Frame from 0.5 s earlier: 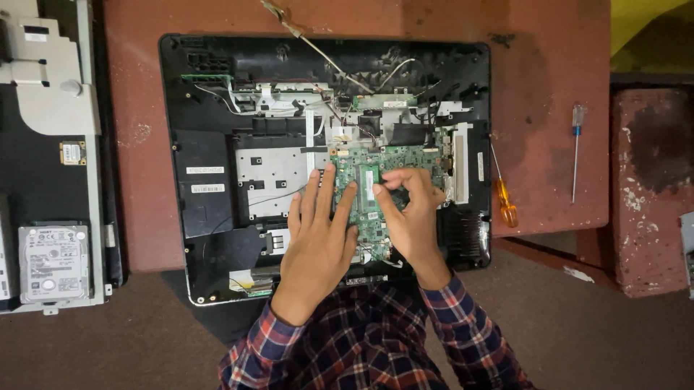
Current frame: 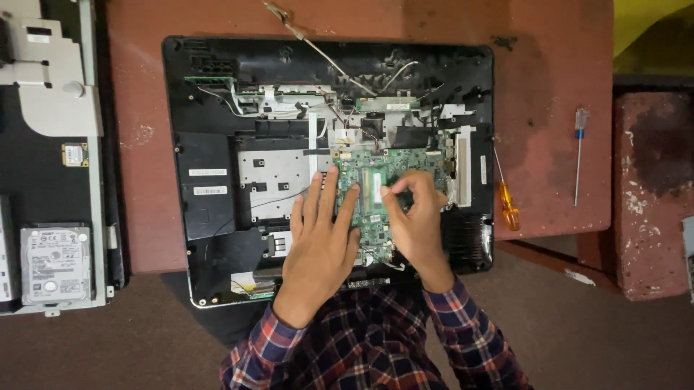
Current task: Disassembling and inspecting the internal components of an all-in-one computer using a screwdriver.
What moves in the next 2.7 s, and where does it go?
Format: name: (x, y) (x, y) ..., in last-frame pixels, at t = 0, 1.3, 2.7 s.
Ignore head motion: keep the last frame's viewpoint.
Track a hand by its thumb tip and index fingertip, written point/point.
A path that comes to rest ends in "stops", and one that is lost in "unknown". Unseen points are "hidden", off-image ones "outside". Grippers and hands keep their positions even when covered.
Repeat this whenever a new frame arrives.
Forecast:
green RAM module with white label: (375, 188) (206, 230) (51, 208)
left hand: (354, 228)/(358, 188) (331, 229)/(338, 186) (372, 236)/(361, 199)
right hand: (385, 188)/(395, 192) (223, 252)/(215, 227) (86, 210)/(58, 216)

